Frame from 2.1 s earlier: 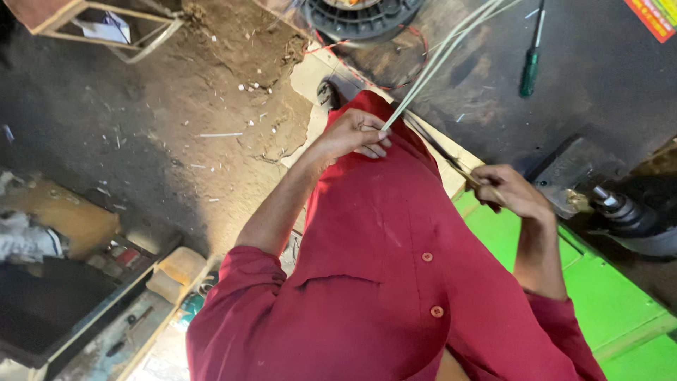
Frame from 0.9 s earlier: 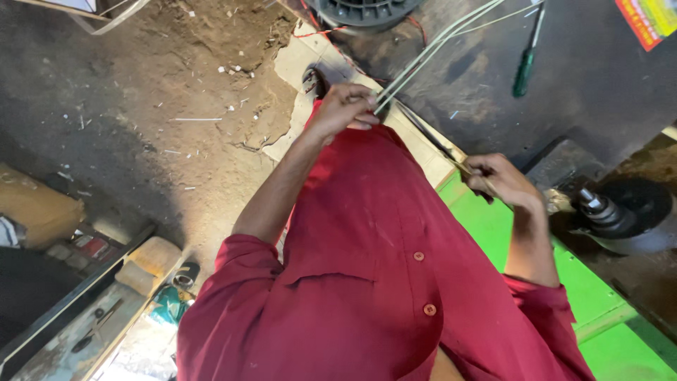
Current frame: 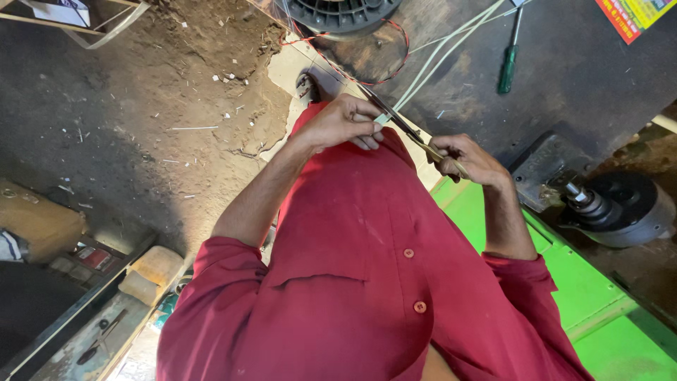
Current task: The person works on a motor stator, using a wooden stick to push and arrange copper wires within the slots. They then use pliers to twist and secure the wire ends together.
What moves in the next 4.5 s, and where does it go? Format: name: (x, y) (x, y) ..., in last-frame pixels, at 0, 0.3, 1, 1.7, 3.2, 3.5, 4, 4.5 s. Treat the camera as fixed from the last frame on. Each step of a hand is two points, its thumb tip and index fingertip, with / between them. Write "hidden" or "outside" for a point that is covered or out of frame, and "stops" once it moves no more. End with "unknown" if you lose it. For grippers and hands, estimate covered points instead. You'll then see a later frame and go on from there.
brass-handled scissors: (419, 140) (419, 134) (509, 91) (579, 136) stops
long white sleeving tubes: (441, 55) (463, 57) (658, 110) stops
copper-wound motor stator on black base: (336, 6) (336, 6) (336, 6) (336, 6) (501, 121) (503, 117) (503, 123) (507, 130)
short white sleeve piece: hidden hidden hidden hidden (568, 141) (577, 146) (558, 158) (567, 161)
left hand: (378, 124)/(385, 123) (381, 124)/(390, 122) outside (450, 371)/(537, 375) (470, 150)/(530, 115) (493, 141)/(528, 126) (506, 135)/(544, 119) (515, 143)/(576, 109)
right hand: (436, 163)/(436, 164) (434, 170)/(441, 166) (491, 137)/(514, 121) (513, 208)/(545, 198) (506, 142)/(517, 132) (510, 147)/(527, 137) (528, 149)/(535, 132) (513, 136)/(528, 133)

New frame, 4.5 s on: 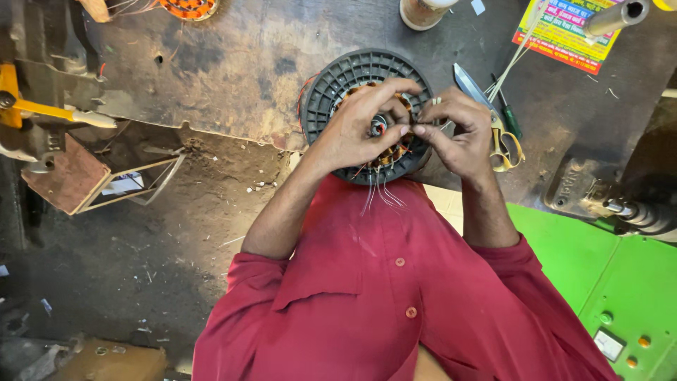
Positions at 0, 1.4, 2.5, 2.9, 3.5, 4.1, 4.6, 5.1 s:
short white sleeve piece: (442, 126) (437, 107) (401, 127) (399, 131) (392, 129) stops
left hand: (404, 130)/(417, 89) (403, 127)/(408, 96) (389, 145)/(410, 103) (389, 145)/(411, 104) (336, 154)/(349, 127) (368, 169)/(373, 158) (364, 146)/(369, 143) (387, 157)/(386, 147)
right hand: (413, 128)/(422, 121) (443, 114)/(455, 89) (401, 135)/(412, 114) (419, 132)/(428, 128) (439, 131)/(452, 121) (445, 122)/(461, 107) (443, 124)/(440, 116) (429, 170)/(408, 151)

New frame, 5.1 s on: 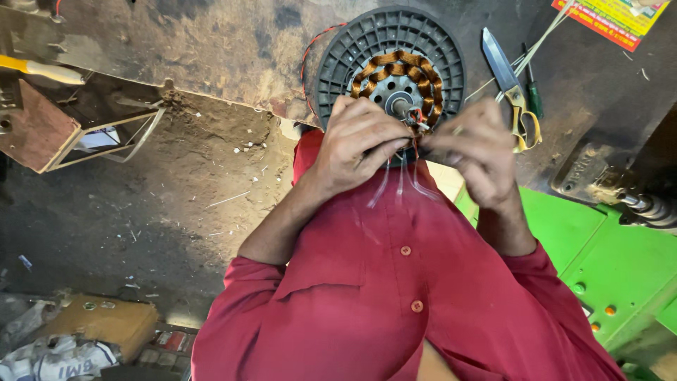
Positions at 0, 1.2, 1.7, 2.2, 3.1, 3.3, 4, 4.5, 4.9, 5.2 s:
short white sleeve piece: hidden (459, 123) (445, 136) (445, 131) (447, 123) (446, 127) hidden hidden hidden (397, 134)
left hand: (406, 144)/(408, 133) (410, 139)/(410, 128) (413, 142)/(419, 132) (415, 142)/(411, 136) (412, 144)/(408, 137) (409, 140)/(408, 136) (401, 141)/(403, 130) (402, 149)/(411, 132) (397, 158)/(406, 156) (362, 134)/(362, 139)
right hand: (453, 162)/(431, 139) (421, 134)/(430, 124) (420, 135)/(435, 125) (416, 142)/(428, 135) (458, 126)/(469, 109) (454, 133)/(462, 119) (411, 140)/(427, 133) (412, 129)/(426, 127) (401, 138)/(419, 124) (442, 158)/(431, 142)

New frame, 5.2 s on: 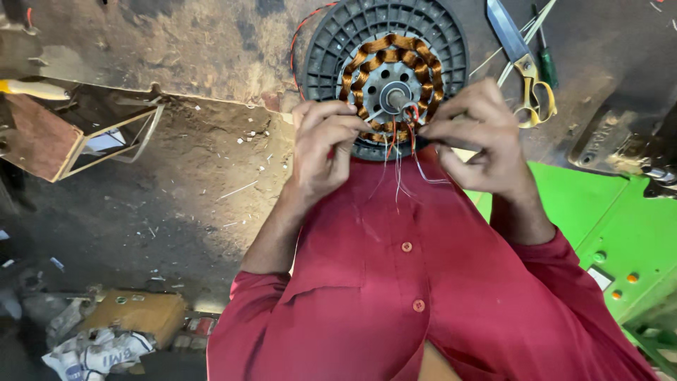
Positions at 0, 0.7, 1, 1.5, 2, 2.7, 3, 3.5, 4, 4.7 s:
copper-wound motor stator on black base: (392, 89) (416, 81) (440, 80) (440, 80) (391, 106) (387, 122) (395, 120) (394, 121) stops
short white sleeve piece: hidden hidden hidden hidden hidden (461, 82) (552, 53) (489, 85) (474, 94) (446, 110)
left hand: (354, 128)/(354, 134) (363, 142)/(395, 123) (305, 144)/(315, 135) (350, 145)/(353, 142) (355, 122)/(356, 105) (432, 126)/(430, 115) (434, 121)/(434, 112) (435, 123)/(438, 114) (432, 124)/(435, 118) (436, 134)/(425, 96)
right hand: (441, 148)/(428, 132) (517, 85)/(514, 80) (550, 106)/(552, 100) (547, 362)/(529, 372) (424, 154)/(407, 139) (434, 105)/(439, 101) (526, 75)/(518, 71) (484, 91)/(506, 53) (467, 98)/(490, 65) (437, 109)/(449, 107)

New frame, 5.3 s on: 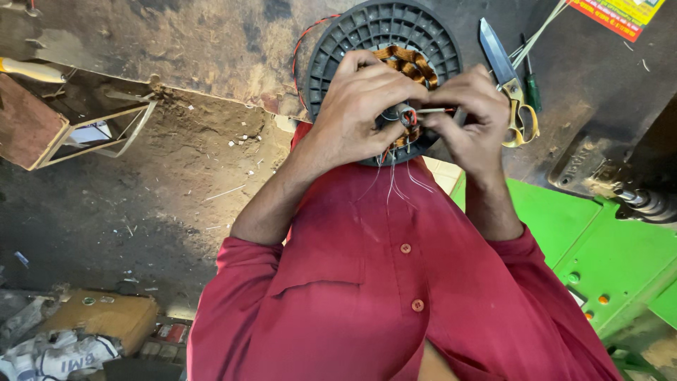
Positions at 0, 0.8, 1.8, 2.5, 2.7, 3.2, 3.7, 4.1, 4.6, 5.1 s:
copper-wound motor stator on black base: (394, 101) (392, 97) (394, 95) (390, 94) (386, 87) (387, 95) (390, 93) (390, 94) stops
short white sleeve piece: hidden hidden hidden hidden hidden (437, 138) (477, 103) (464, 111) (450, 123) (445, 128)
left hand: (405, 119)/(421, 96) (359, 162)/(376, 142) (369, 150)/(380, 134) (382, 140)/(384, 131) (384, 142)/(385, 134) (408, 145)/(411, 131) (407, 145)/(405, 137) (406, 144)/(406, 138) (410, 143)/(408, 133) (409, 143)/(404, 126)
right hand: (421, 115)/(433, 99) (431, 162)/(427, 150) (392, 157)/(385, 142) (426, 177)/(434, 159) (474, 253)/(489, 245) (435, 141)/(435, 124) (483, 106)/(492, 86) (463, 117)/(497, 68) (444, 127)/(474, 96) (424, 134)/(443, 112)

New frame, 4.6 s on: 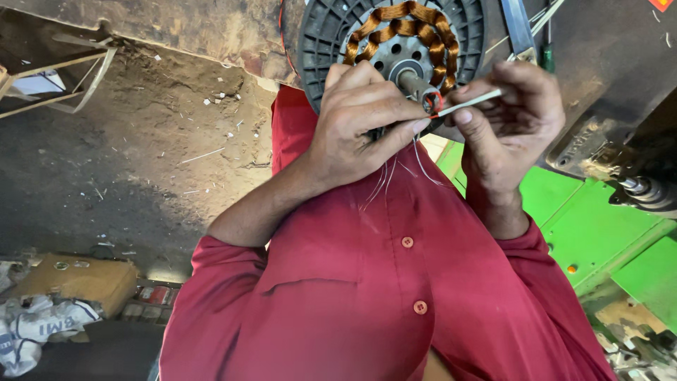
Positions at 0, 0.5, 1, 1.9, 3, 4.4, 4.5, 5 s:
copper-wound motor stator on black base: (402, 66) (401, 68) (405, 65) (437, 72) (456, 56) (436, 57) stops
left hand: (423, 128)/(422, 116) (421, 127)/(418, 107) (410, 145)/(427, 131) (430, 199)/(489, 147) (442, 116)/(460, 108) (460, 125)/(464, 103) (461, 127)/(463, 107) (450, 129)/(462, 118)
right hand: (462, 107)/(502, 71) (437, 113)/(463, 88) (406, 115)/(445, 92) (477, 115)/(486, 111) (480, 126)/(482, 120) (480, 154)/(496, 144) (460, 142)/(480, 116) (493, 117)/(495, 117)

